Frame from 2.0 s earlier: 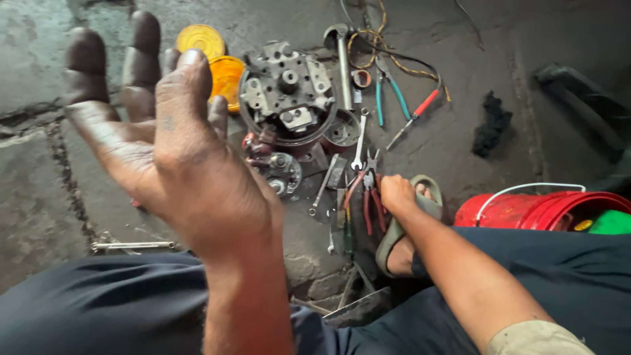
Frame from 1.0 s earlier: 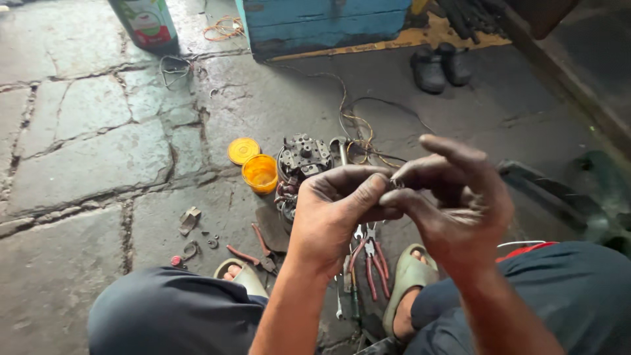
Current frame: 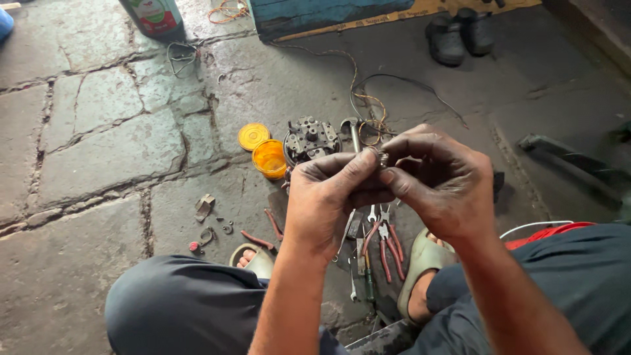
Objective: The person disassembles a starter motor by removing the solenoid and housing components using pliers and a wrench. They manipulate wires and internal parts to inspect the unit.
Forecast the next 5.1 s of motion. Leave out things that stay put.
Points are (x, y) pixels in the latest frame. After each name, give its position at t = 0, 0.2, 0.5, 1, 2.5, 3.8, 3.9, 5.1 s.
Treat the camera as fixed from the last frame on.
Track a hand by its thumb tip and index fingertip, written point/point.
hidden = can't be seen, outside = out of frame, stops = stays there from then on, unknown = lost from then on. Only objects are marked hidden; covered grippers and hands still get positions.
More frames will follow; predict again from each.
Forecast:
left hand: (365, 156)/(378, 160) (364, 160)/(378, 164) (361, 155)/(374, 159) (318, 141)/(339, 150) (300, 165)/(284, 155) (315, 171)/(286, 153) (314, 171)/(286, 153) (313, 166)/(286, 153)
right hand: (384, 173)/(388, 148) (379, 182)/(384, 146) (379, 170)/(382, 149) (386, 165)/(386, 155) (317, 164)/(322, 165) (328, 166)/(323, 170) (327, 166)/(321, 169) (326, 163)/(318, 167)

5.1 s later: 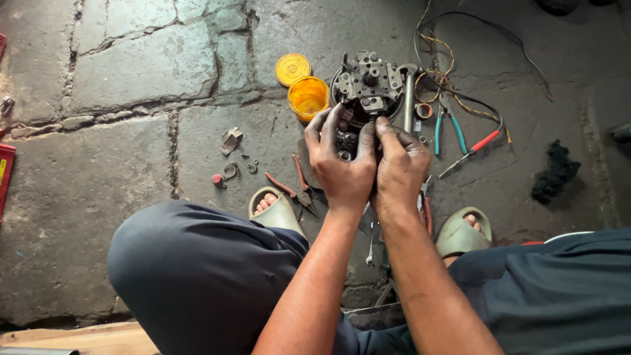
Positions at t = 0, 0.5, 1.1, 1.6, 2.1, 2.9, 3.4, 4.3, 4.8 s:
red-handled needle-nose pliers: (424, 190) (424, 190) (424, 190) (424, 190) (424, 190) (424, 190) (424, 190) (403, 203) (394, 185)
right hand: (384, 125)/(373, 128) (431, 72)/(406, 62) (382, 124)/(399, 62) (379, 119)/(396, 77) (378, 117)/(400, 78) (429, 133)/(430, 93) (404, 214)/(429, 207) (391, 205)/(422, 199) (415, 180)/(417, 174)

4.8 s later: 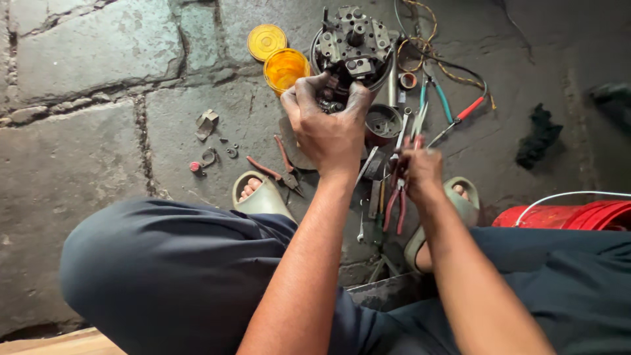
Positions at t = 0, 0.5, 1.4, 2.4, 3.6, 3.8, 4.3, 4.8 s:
red-handled needle-nose pliers: (413, 141) (385, 150) (380, 146) (374, 141) (384, 135) (385, 133) (389, 143) (384, 153)
right hand: (404, 154)/(406, 148) (416, 179)/(399, 168) (418, 171)/(401, 163) (409, 163)/(394, 154) (417, 180)/(388, 146) (423, 178)/(401, 143) (431, 181)/(413, 160) (434, 198)/(394, 174)

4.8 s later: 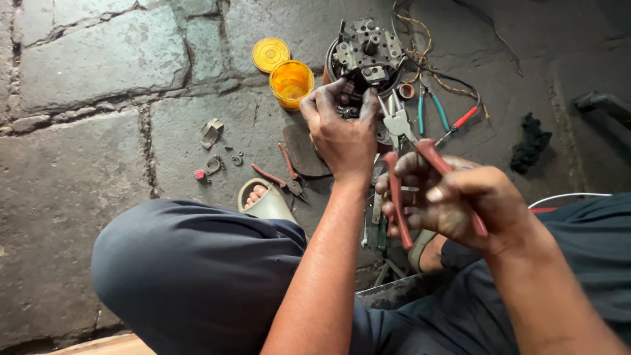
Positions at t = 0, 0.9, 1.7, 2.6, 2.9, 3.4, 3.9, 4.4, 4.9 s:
red-handled needle-nose pliers: (405, 147) (383, 136) (387, 136) (389, 134) (378, 139) (373, 141) (375, 143) (392, 160) (429, 189)
right hand: (444, 191)/(404, 171) (413, 174)/(401, 158) (422, 179)/(410, 162) (416, 179)/(394, 150) (410, 174)/(391, 151) (419, 178)/(408, 156) (412, 182)/(392, 154) (404, 180)/(397, 159) (416, 195)/(412, 207)

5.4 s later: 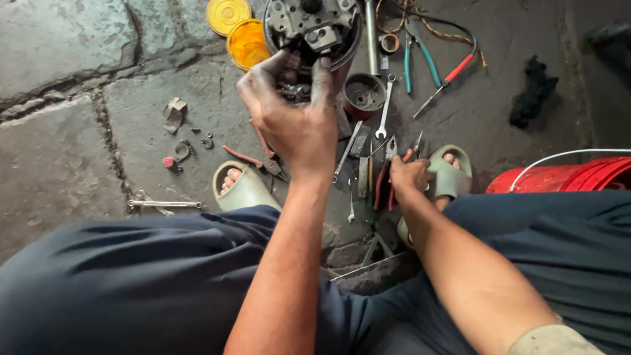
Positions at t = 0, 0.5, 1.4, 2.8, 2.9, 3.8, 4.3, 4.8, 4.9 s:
starter motor: (311, 37) (310, 33) (313, 31) (314, 26) (309, 27) (312, 24) (318, 23) stops
red-handled needle-nose pliers: (413, 155) (410, 128) (409, 123) (406, 134) stops
red-handled combination pliers: (386, 169) (386, 169) (386, 169) hidden hidden (363, 184) (349, 114) (391, 136) (397, 155)
left hand: (322, 61)/(284, 58) (321, 63)/(284, 58) (321, 59)/(286, 53) (337, 54)/(295, 46) (330, 52)/(289, 46) (327, 54)/(289, 49) (334, 53)/(293, 45) stops
right hand: (394, 157)/(422, 164) (395, 138)/(418, 136) (388, 140)/(410, 137) (368, 178)/(395, 163) (371, 180)/(400, 165) (362, 188)/(359, 185) (417, 169)/(398, 120) (413, 173)/(409, 160) (405, 179)/(397, 172)

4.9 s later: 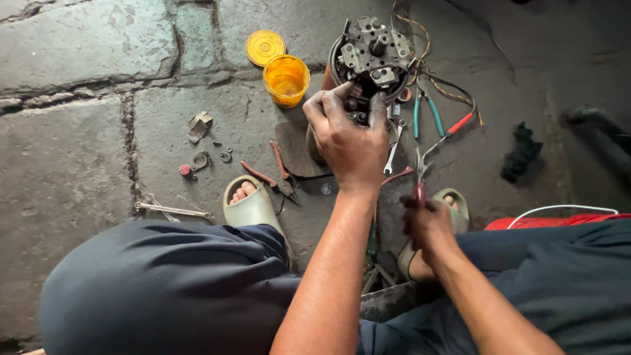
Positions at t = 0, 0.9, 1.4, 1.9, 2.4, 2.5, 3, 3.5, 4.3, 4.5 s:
red-handled needle-nose pliers: (414, 171) (414, 171) (417, 173) (472, 114) (431, 144) (429, 141) (435, 137) (438, 137) (432, 137) (425, 139)
red-handled combination pliers: (420, 187) (407, 207) stops
left hand: (378, 94)/(344, 86) (368, 95)/(339, 89) (372, 98)/(342, 90) (368, 95)/(341, 88) (370, 94)/(341, 86) (369, 93)/(340, 86) (370, 94)/(341, 86) (371, 93)/(342, 87) (365, 93)/(338, 85) (365, 95)/(338, 86)
right hand: (410, 211)/(402, 204) (397, 192)/(412, 192) (389, 186)/(409, 176) (447, 137)/(445, 127) (411, 197)/(388, 181) (412, 197)/(390, 179) (422, 197)/(396, 172) (421, 197)/(385, 161) (411, 187)/(385, 171) (414, 183)/(403, 170)

